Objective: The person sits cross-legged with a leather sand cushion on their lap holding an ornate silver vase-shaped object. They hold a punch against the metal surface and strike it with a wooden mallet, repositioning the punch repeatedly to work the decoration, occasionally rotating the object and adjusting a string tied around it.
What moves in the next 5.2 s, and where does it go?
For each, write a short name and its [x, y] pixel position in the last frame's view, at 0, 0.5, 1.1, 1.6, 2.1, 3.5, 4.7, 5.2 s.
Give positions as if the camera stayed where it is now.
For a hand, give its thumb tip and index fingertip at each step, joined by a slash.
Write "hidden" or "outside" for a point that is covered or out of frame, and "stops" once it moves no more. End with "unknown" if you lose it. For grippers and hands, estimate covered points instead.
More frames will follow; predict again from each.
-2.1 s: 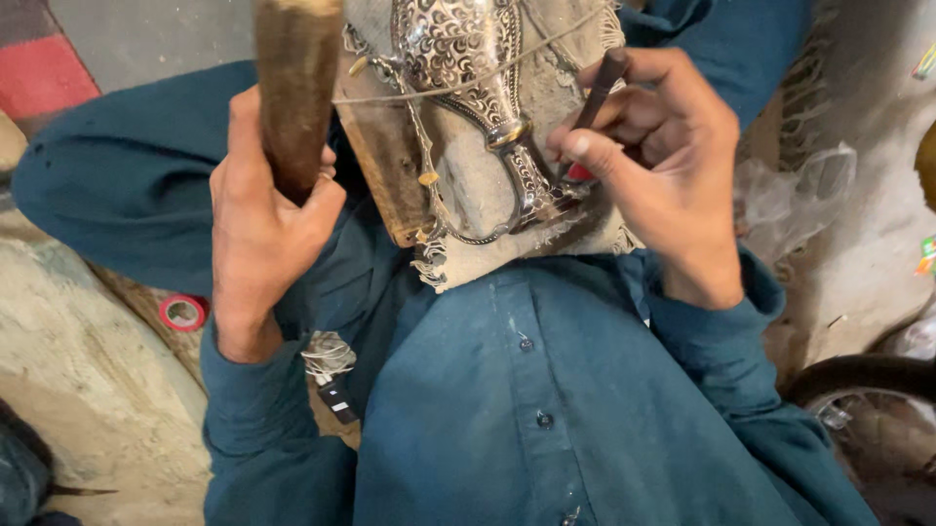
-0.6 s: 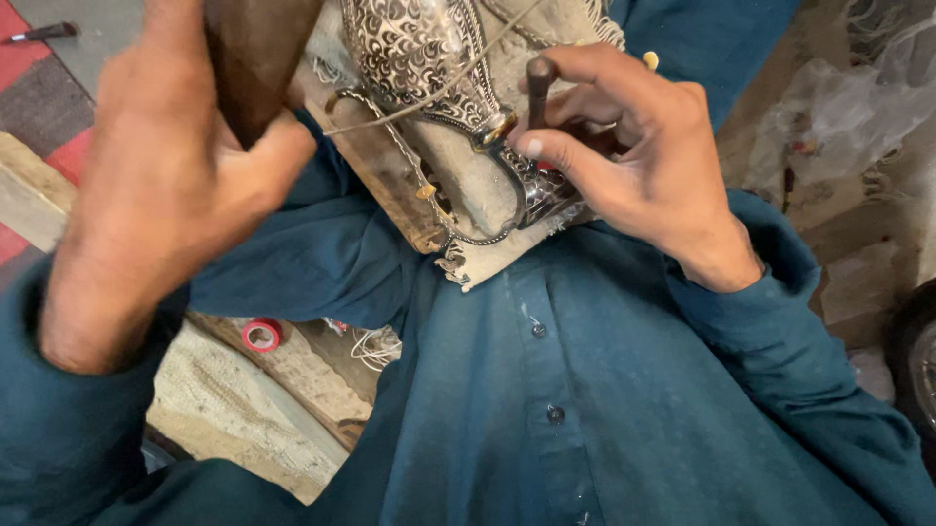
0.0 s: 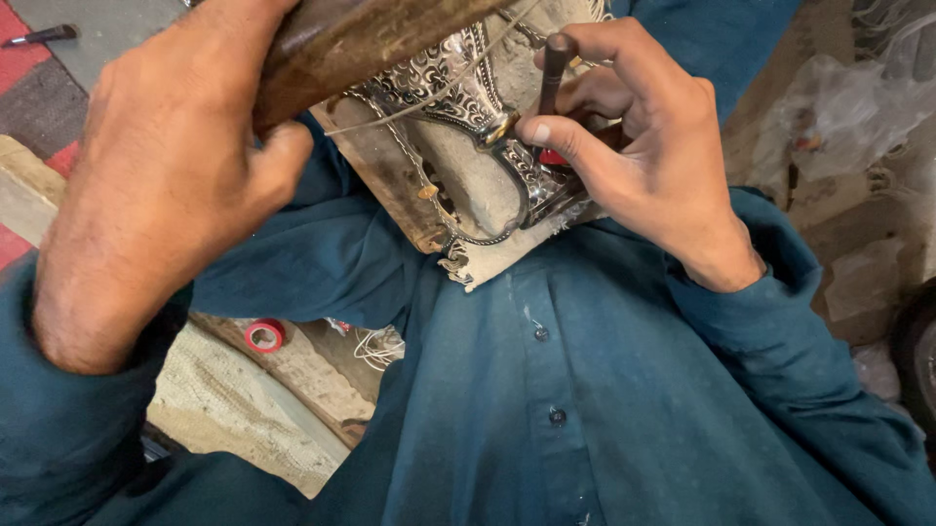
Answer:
wooden mallet stick: [366, 44] [351, 39] [375, 28] [357, 25] [377, 38] [409, 276] stops
dark steel punch: [550, 91] [546, 88] [545, 86] [543, 87] [540, 95] hidden [644, 116] [596, 135]
thin beige string: [431, 99] [431, 99] [431, 99] [431, 99] [431, 99] [431, 99] [439, 128] [458, 152]
left hand: [287, 120]/outside [315, 110]/outside [315, 104]/outside [312, 101]/outside [292, 90]/outside [374, 70]/outside unknown
right hand: [531, 123]/[562, 60] [528, 123]/[557, 56] [532, 123]/[554, 48] [536, 124]/[554, 53] [530, 124]/[543, 47] [707, 360]/[681, 316] [577, 100]/[655, 103] [550, 138]/[585, 131]

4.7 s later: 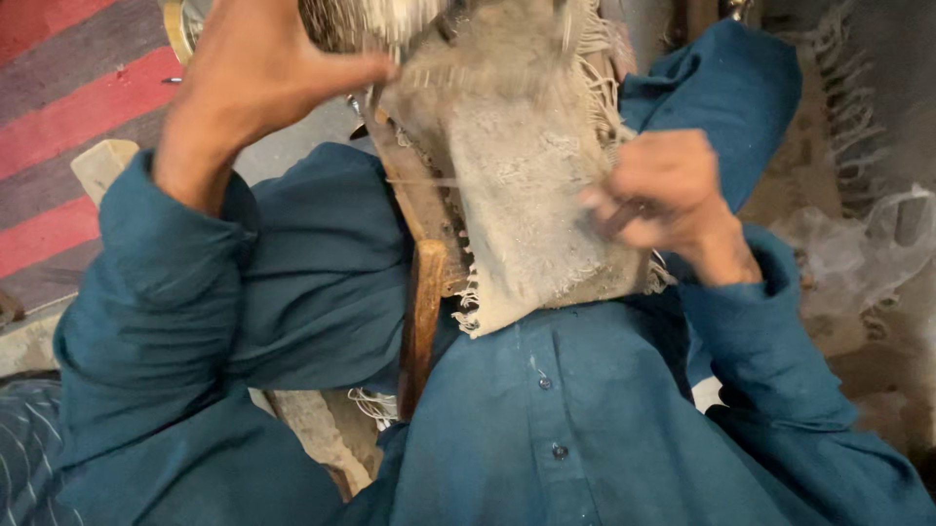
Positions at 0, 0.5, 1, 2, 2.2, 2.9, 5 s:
dark steel punch: [632, 209] [594, 217] [585, 181] [591, 174] [595, 176] [610, 189] [625, 203]
ornate silver two-handled vase: [187, 29] [187, 29] [187, 29] hidden hidden [459, 113] [249, 68]
thin beige string: [475, 184] [486, 205] [460, 190] [471, 187] [471, 195] [483, 194] [481, 195]
right hand: [583, 188]/[641, 201] [558, 213]/[586, 212] [549, 164]/[574, 175] [548, 170]/[583, 175] [552, 189]/[589, 187] [577, 205]/[583, 189] [606, 220]/[599, 210]

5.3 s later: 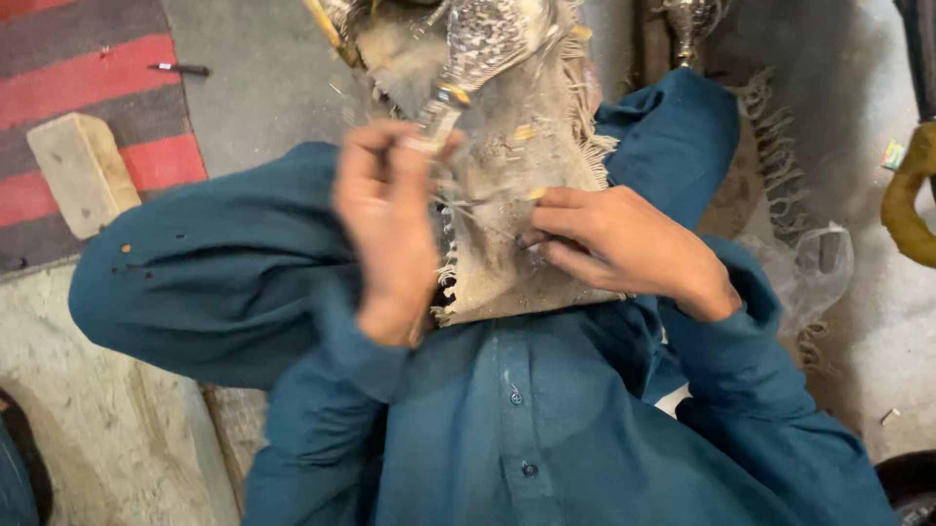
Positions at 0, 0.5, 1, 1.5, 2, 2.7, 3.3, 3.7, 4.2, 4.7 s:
wooden mallet stick: [410, 322] [410, 322] [410, 322] [410, 322] [410, 322] [410, 322] [310, 278] [237, 247] [428, 58] outside
dark steel punch: [535, 238] [559, 167] [612, 161] [576, 84] [619, 75] [686, 61] [595, 102] [564, 128] stops
ornate silver two-handled vase: [494, 32] [494, 71] [495, 71] [495, 71] [469, 88] [489, 23] stops
thin beige string: [490, 199] [514, 216] [516, 208] [494, 129] [514, 144] [483, 145] stops
left hand: [414, 144]/[411, 135] [487, 254]/[488, 195] [449, 200]/[453, 186] [418, 160]/[419, 142] [452, 203]/[443, 198] [385, 222]/[386, 217] [423, 286]/[406, 276] [185, 301]/[177, 269] [394, 141]/[403, 62] [409, 56]/outside
right hand: [543, 251]/[532, 228] [549, 179]/[561, 167] [607, 157]/[607, 168] [586, 79]/[583, 85] [562, 88]/[568, 82] [671, 77]/[671, 72] [582, 121]/[591, 78] [561, 142]/[573, 98] [556, 140]/[564, 106] [553, 150]/[571, 106]

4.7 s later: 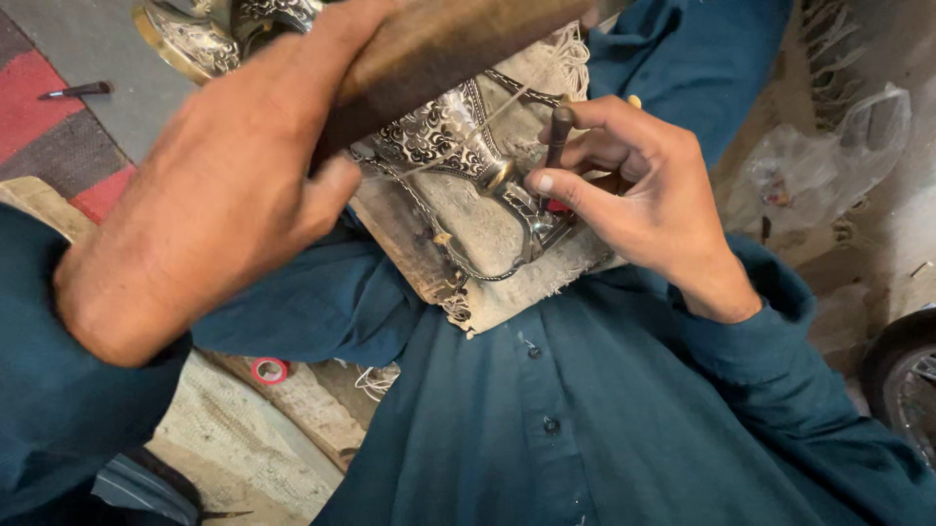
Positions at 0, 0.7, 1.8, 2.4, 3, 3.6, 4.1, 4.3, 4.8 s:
wooden mallet stick: [409, 66] [419, 66] [383, 100] [388, 87] [363, 78] [375, 74] [408, 123] [366, 108] [386, 101]
left hand: [340, 159]/[388, 26] [336, 141]/[381, 23] [360, 148]/[397, 34] [361, 150]/[399, 12] [346, 129]/[388, 4] [329, 152]/[343, 29] [346, 208]/[356, 101] [342, 194]/[351, 73] [302, 181]/[326, 72]

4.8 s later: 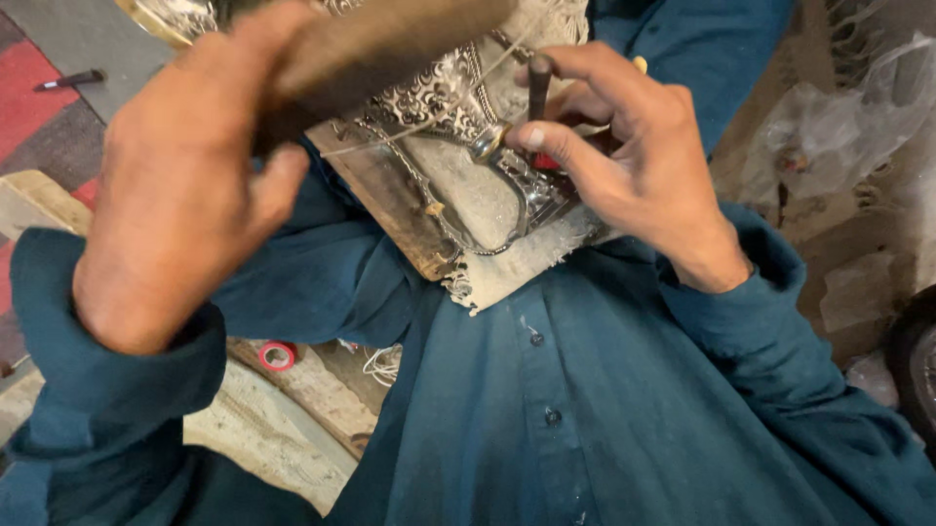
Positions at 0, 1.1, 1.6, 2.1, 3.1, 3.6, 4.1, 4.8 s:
wooden mallet stick: [366, 61] [344, 71] [341, 51] [344, 66] [341, 117] [223, 340] [295, 249] [359, 222]
dark steel punch: [535, 102] [539, 102] [537, 101] [537, 105] [531, 109] [515, 114] [462, 136] [461, 135]
left hand: [285, 148]/[296, 27] [296, 124]/[322, 2] [318, 125]/outside [310, 118]/[318, 11] [324, 197]/[294, 112] [357, 263]/[280, 256] [398, 278]/[340, 249] [390, 275]/[338, 248]
right hand: [534, 132]/[536, 67] [526, 130]/[547, 68] [527, 129]/[542, 68] [528, 128]/[538, 71] [534, 132]/[534, 83] [526, 141]/[508, 94] [492, 164]/[451, 114] [492, 161]/[474, 130]

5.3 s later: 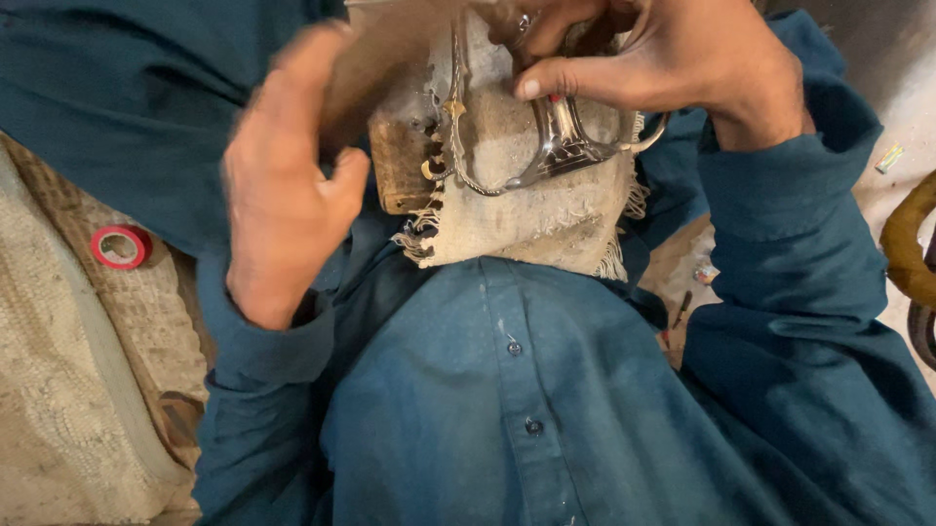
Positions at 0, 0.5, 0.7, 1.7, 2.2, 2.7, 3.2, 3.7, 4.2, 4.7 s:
wooden mallet stick: [373, 66] [313, 51] [307, 50] [365, 26] [313, 49] [398, 53] [274, 62] [352, 75] [398, 60] [311, 53]
dark steel punch: [516, 44] [511, 40] [510, 38] [509, 39] [518, 34] [523, 49] [534, 45] [530, 60] stops
left hand: [347, 143]/[314, 40] [323, 128]/[303, 25] [319, 120]/[300, 16] [331, 108]/outside [327, 110]/[298, 14] [337, 125]/[317, 21] [319, 111]/[274, 40] [358, 137]/[335, 58] [334, 113]/[313, 26] [335, 107]/[311, 3]
right hand: [535, 94]/[542, 68] [540, 90]/[517, 15] [535, 91]/[511, 10] [536, 89]/[507, 15] [537, 83]/[522, 11] [540, 94]/[520, 18] [540, 90]/[540, 47] [546, 103]/[533, 25] [534, 107]/[535, 49] [537, 99]/[525, 24]

